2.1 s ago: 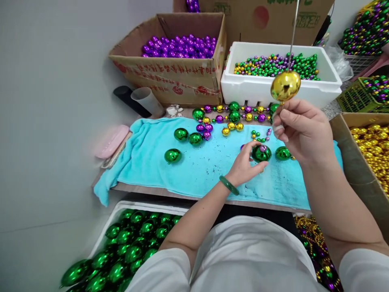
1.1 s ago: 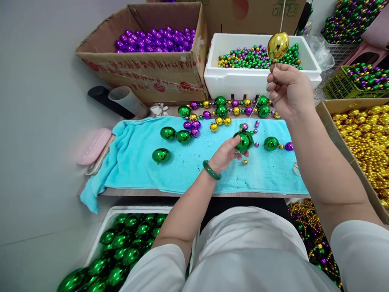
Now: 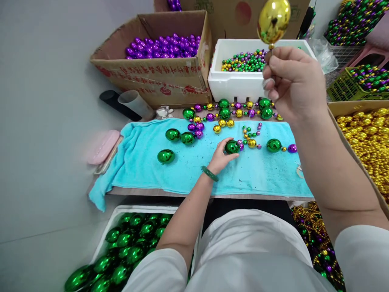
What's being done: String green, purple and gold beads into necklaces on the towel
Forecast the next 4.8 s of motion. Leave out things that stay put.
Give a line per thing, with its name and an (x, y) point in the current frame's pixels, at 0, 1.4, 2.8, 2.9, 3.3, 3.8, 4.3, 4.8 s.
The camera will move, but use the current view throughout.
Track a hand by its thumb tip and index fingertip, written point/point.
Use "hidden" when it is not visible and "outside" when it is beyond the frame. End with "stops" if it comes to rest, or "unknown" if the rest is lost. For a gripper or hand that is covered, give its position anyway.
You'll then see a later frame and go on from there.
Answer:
long beading needle with thread: (273, 28) outside (271, 111) (270, 113) (243, 138) (232, 151) (230, 151) (238, 144)
medium gold bead: (274, 20) outside (271, 128) (270, 128) (254, 144) (243, 158) (242, 159) (248, 152)
small green bead: hidden hidden hidden (243, 124) (222, 131) (212, 136) (209, 136) (242, 146)
left hand: (239, 155)/(234, 140) (241, 155)/(238, 141) (242, 126)/(245, 123) (242, 124)/(245, 120) (219, 132)/(221, 126) (210, 138)/(210, 131) (212, 140)/(205, 129) (194, 132)/(195, 128)
right hand: (263, 57)/(272, 62) (381, 130)/outside (271, 140)/(271, 140) (270, 139)/(270, 139) (258, 154)/(258, 154) (249, 165)/(250, 165) (248, 165)/(248, 167) (251, 160)/(252, 160)

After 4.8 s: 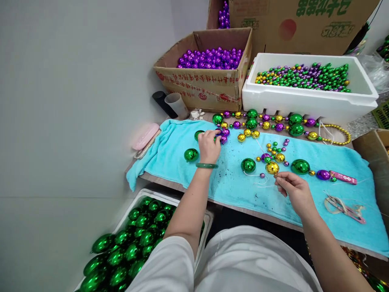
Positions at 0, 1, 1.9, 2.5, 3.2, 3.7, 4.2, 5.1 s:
long beading needle with thread: (264, 157) (257, 162) (257, 159) (258, 160) (270, 152) (281, 150) (271, 156) (261, 166)
medium gold bead: (272, 168) (266, 172) (267, 171) (267, 171) (276, 168) (284, 167) (277, 169) (269, 178)
small green bead: (267, 161) (260, 166) (261, 163) (262, 164) (273, 160) (283, 159) (273, 161) (264, 172)
medium purple bead: (219, 134) (237, 140) (248, 147) (249, 148) (268, 151) (278, 149) (266, 153) (260, 163)
small gold bead: hidden hidden hidden hidden hidden (270, 140) (255, 137) (257, 156)
left hand: (222, 137)/(224, 133) (234, 137)/(237, 139) (252, 151)/(241, 137) (255, 153)/(244, 136) (261, 140)/(265, 138) (269, 145)/(273, 143) (253, 138)/(257, 134) (256, 154)/(257, 151)
right hand: (276, 177)/(276, 177) (272, 181)/(271, 181) (273, 179)/(271, 179) (273, 179)/(272, 179) (282, 175)/(281, 177) (292, 175)/(291, 176) (285, 178)/(284, 177) (274, 186)/(273, 177)

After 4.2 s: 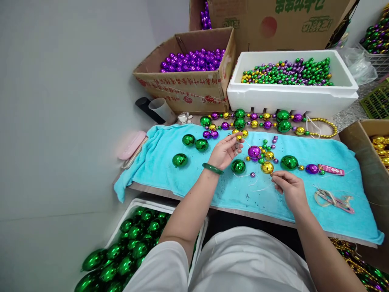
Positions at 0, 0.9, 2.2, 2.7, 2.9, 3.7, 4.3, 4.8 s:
long beading needle with thread: (258, 156) (247, 167) (259, 132) (260, 144) (251, 172) (255, 175) (259, 173) (261, 172)
partly strung bead necklace: (262, 156) (262, 156) (253, 161) (255, 159) stops
medium gold bead: (267, 168) (259, 177) (253, 188) (260, 187) stops
small green bead: (261, 161) (254, 171) hidden (265, 197) (266, 193) stops
medium purple bead: (254, 152) (248, 164) (257, 190) (274, 197) (275, 194) stops
small gold bead: (239, 138) (241, 157) (255, 191) (278, 197) hidden hidden hidden hidden
large green bead: (180, 160) (180, 160) (182, 161) (219, 161) (223, 160) (225, 162) (240, 168) (245, 165)
left hand: (237, 139)/(241, 134) (240, 156)/(241, 153) (190, 163)/(179, 155) (217, 164)/(218, 154) (216, 159)/(223, 157) (227, 169)/(220, 145) (244, 181)/(237, 157) (250, 178)/(245, 155)
right hand: (272, 177)/(272, 176) (261, 186)/(261, 177) (273, 172)/(271, 170) (279, 180)/(276, 178) (272, 191)/(272, 192) (275, 190)/(273, 191) (275, 185)/(274, 187) (277, 184)/(277, 187)

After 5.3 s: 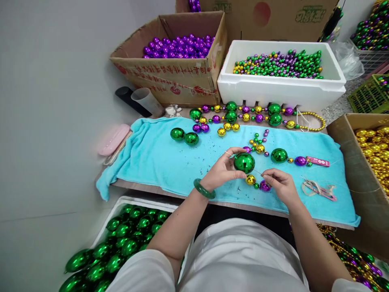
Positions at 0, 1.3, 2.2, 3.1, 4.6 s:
long beading needle with thread: (249, 166) (257, 148) (253, 154) (250, 154) (241, 156)
large green bead: (244, 163) (266, 160) (260, 162) (259, 162) (248, 164)
small purple bead: hidden (240, 125) (245, 146) (250, 153) (238, 154)
medium gold bead: (221, 132) (221, 132) (221, 132) (223, 136) (226, 142)
left hand: (246, 179)/(245, 153) (237, 124)/(242, 122) (242, 142)/(246, 129) (225, 138)/(225, 130) (225, 139)/(220, 135)
right hand: (264, 176)/(262, 178) (274, 170)/(273, 172) (267, 171)/(268, 173) (267, 170)/(267, 173) (256, 172)/(256, 175)

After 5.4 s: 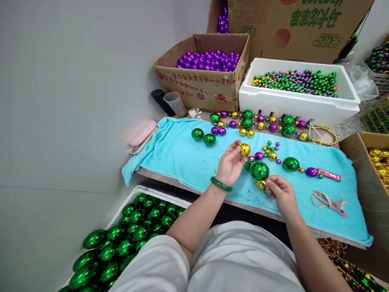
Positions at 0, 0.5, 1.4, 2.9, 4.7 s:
long beading needle with thread: (252, 161) (243, 157) (284, 106) hidden hidden
partly strung bead necklace: (259, 156) (259, 158) (249, 177) (246, 154) (242, 151)
large green bead: (260, 170) (247, 175) (242, 180) (252, 163) (232, 159)
small purple bead: (251, 159) (244, 163) hidden (277, 165) hidden
medium gold bead: (245, 150) (242, 155) (246, 165) (296, 169) (249, 168)
left hand: (241, 147)/(240, 143) (240, 142)/(243, 142) (243, 131)/(244, 114) (225, 155)/(232, 153) (250, 172)/(250, 166)
right hand: (267, 180)/(266, 183) (255, 183)/(255, 180) (254, 147)/(257, 147) (378, 171)/(383, 172) unknown

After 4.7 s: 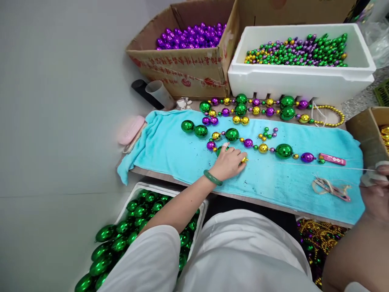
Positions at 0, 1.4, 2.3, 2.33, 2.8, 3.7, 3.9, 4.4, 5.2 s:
long beading needle with thread: hidden (303, 133) (278, 147) (277, 147) (284, 132) (262, 151) (261, 150) (262, 152) (273, 149)
partly strung bead necklace: (234, 143) (242, 136) stops
small green bead: hidden (267, 129) (263, 119) (263, 120) (290, 156) (274, 163) (273, 164) (273, 164) (279, 158)
medium purple bead: (214, 121) (214, 121) (214, 121) (214, 121) (225, 112) (239, 126) (240, 128) (247, 135) (274, 151)
left hand: (245, 163)/(245, 157) (268, 128)/(269, 127) (264, 123)/(266, 115) (264, 124)/(266, 114) (225, 119)/(226, 116) (243, 133)/(243, 119) (245, 135)/(245, 121) (251, 142)/(251, 125) (261, 156)/(266, 145)

